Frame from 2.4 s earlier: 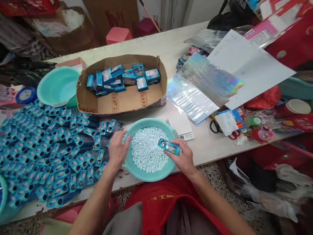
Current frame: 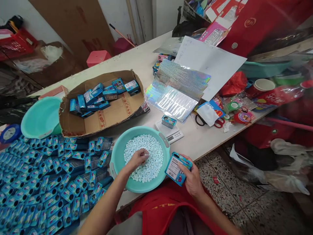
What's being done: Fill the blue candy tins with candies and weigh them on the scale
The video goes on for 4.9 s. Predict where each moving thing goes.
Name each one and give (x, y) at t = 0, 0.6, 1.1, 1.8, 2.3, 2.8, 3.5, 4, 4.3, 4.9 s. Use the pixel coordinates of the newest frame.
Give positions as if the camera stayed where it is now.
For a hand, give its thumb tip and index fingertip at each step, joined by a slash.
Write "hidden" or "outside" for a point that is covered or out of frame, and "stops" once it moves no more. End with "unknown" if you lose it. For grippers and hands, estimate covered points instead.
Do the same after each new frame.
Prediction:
blue candy tin: (169, 121) (169, 121) (169, 121) (108, 138) (110, 142) stops
blue candy tin: (178, 169) (185, 161) (188, 159) (166, 155) (159, 152) (155, 149) (144, 165) (145, 155) (150, 153) (149, 158)
left hand: (150, 156)/(150, 156) (162, 120)/(166, 121) (165, 117)/(171, 114) (109, 140)/(106, 137) (151, 161)/(143, 156) (147, 155)/(146, 156) (128, 147)/(133, 153) (123, 143)/(128, 145) (130, 144)/(133, 146) (132, 150)/(135, 150)
right hand: (179, 163)/(179, 156) (186, 156)/(187, 150) (189, 154)/(189, 148) (166, 153)/(169, 146) (158, 153)/(162, 146) (152, 152)/(156, 145) (140, 169)/(143, 158) (141, 162)/(142, 151) (148, 159)/(145, 150) (147, 164)/(144, 154)

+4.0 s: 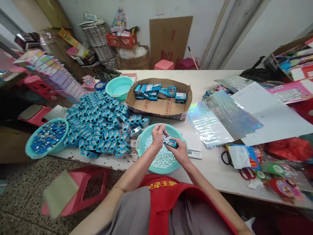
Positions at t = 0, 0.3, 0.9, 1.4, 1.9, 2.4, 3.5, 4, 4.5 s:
blue candy tin: (171, 142) (173, 144) (170, 146) (176, 147) (175, 145) (169, 147) (171, 144) stops
left hand: (165, 124)/(165, 128) (168, 128)/(167, 131) (167, 132)/(168, 134) (166, 150)/(159, 145) (164, 154)/(163, 151) (161, 133)/(161, 136) (163, 130)/(163, 134) (165, 128)/(165, 132) (165, 124)/(166, 128)
right hand: (166, 145)/(169, 139) (170, 146)/(171, 140) (168, 150)/(168, 143) (173, 150)/(174, 143) (173, 147)/(175, 141) (167, 149)/(167, 143) (167, 147)/(168, 141) (168, 145)/(168, 138) (169, 143)/(169, 137)

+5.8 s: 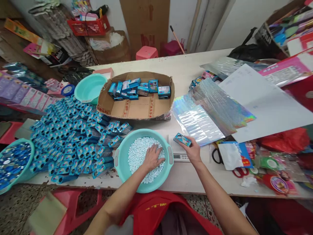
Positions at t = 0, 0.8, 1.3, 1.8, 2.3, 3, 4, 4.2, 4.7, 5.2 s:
blue candy tin: (182, 140) (182, 140) (182, 140) (185, 140) (112, 165) (108, 172) stops
blue candy tin: (164, 91) (165, 91) (147, 127) (200, 169) (197, 160) (199, 170) (160, 165) (159, 164) (148, 168) (150, 165)
left hand: (163, 158)/(161, 149) (164, 99)/(163, 89) (150, 127)/(147, 124) (183, 145)/(185, 135) (116, 169)/(111, 163) (131, 167)/(128, 162) (155, 176)/(153, 171) (149, 168)/(148, 168) (135, 155)/(136, 156) (138, 152)/(136, 150)
right hand: (181, 142)/(185, 136) (201, 186)/(205, 185) (201, 169)/(205, 162) (192, 171)/(196, 164) (198, 166)/(198, 161) (198, 174)/(202, 168) (162, 163)/(167, 155) (158, 163)/(165, 156) (147, 169)/(148, 163) (150, 166)/(150, 160)

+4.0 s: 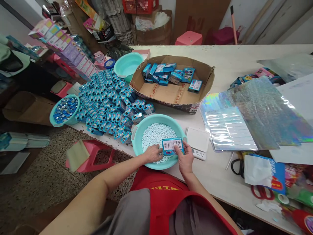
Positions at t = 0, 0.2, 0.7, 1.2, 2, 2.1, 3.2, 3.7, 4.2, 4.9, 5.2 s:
blue candy tin: (173, 146) (172, 145) (162, 144) (164, 142) (169, 144) (170, 144) (169, 144) (162, 143) stops
left hand: (163, 156)/(162, 152) (160, 147)/(159, 147) (155, 128)/(154, 130) (157, 126)/(155, 125) (166, 158)/(158, 146) (170, 155)/(163, 146) (151, 135)/(152, 138) (150, 126)/(151, 131) (152, 125)/(155, 130) (156, 123)/(157, 129) (156, 123)/(157, 129)
right hand: (175, 145)/(181, 142) (172, 144)/(179, 141) (160, 146)/(162, 141) (163, 143)/(164, 139) (168, 146)/(171, 142) (167, 145)/(171, 141) (165, 145)/(170, 139) (160, 146)/(161, 140) (160, 146)/(162, 141) (160, 145)/(162, 139) (159, 144)/(161, 138)

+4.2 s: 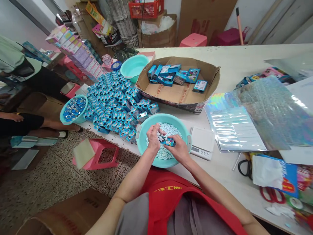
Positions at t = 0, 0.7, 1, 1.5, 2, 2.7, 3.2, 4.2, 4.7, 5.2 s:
blue candy tin: (168, 142) (169, 141) (169, 140) (172, 139) (207, 137) (205, 136) (205, 136) (205, 136) (205, 137) (176, 140)
blue candy tin: (200, 86) (200, 86) (200, 86) (200, 86) (200, 86) (203, 83) (198, 88) (215, 171) (212, 168) (212, 168)
left hand: (158, 123)/(160, 128) (162, 121)/(162, 127) (162, 120)/(163, 127) (166, 119)/(167, 124) (173, 127)/(179, 122) (205, 90)/(205, 78) (204, 90)/(200, 81) (177, 141)/(173, 142) unknown
right hand: (165, 144)/(167, 139) (165, 143)/(167, 138) (164, 142)/(166, 136) (167, 140)/(170, 134) (204, 137)/(210, 135) (226, 190)/(235, 197) (223, 175)/(233, 174) (208, 167)/(217, 168) (205, 141)/(213, 136) (174, 142)/(176, 136)

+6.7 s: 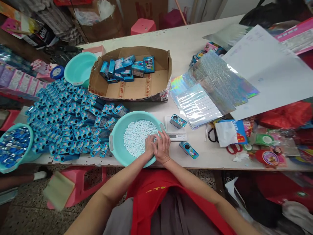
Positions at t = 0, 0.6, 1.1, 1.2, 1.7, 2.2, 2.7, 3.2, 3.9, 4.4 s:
blue candy tin: (189, 150) (187, 151) (148, 143) (145, 142) (144, 142) (145, 139) (146, 142) (153, 137) (146, 143) (141, 145)
left hand: (159, 139)/(158, 139) (141, 132)/(143, 134) (126, 126)/(131, 130) (125, 126)/(130, 130) (127, 124)/(130, 129) (125, 124)/(132, 132) (132, 125)/(136, 128) (154, 152)/(152, 144) (133, 138)/(133, 137) (125, 128)/(128, 134)
right hand: (152, 143)/(153, 135) (186, 152)/(193, 146) (145, 145)/(149, 139) (143, 144)/(146, 139) (140, 144)/(143, 137) (141, 143)/(143, 137) (144, 145)/(146, 139) (150, 138)/(155, 133) (145, 144)/(146, 140) (140, 147)/(140, 141)

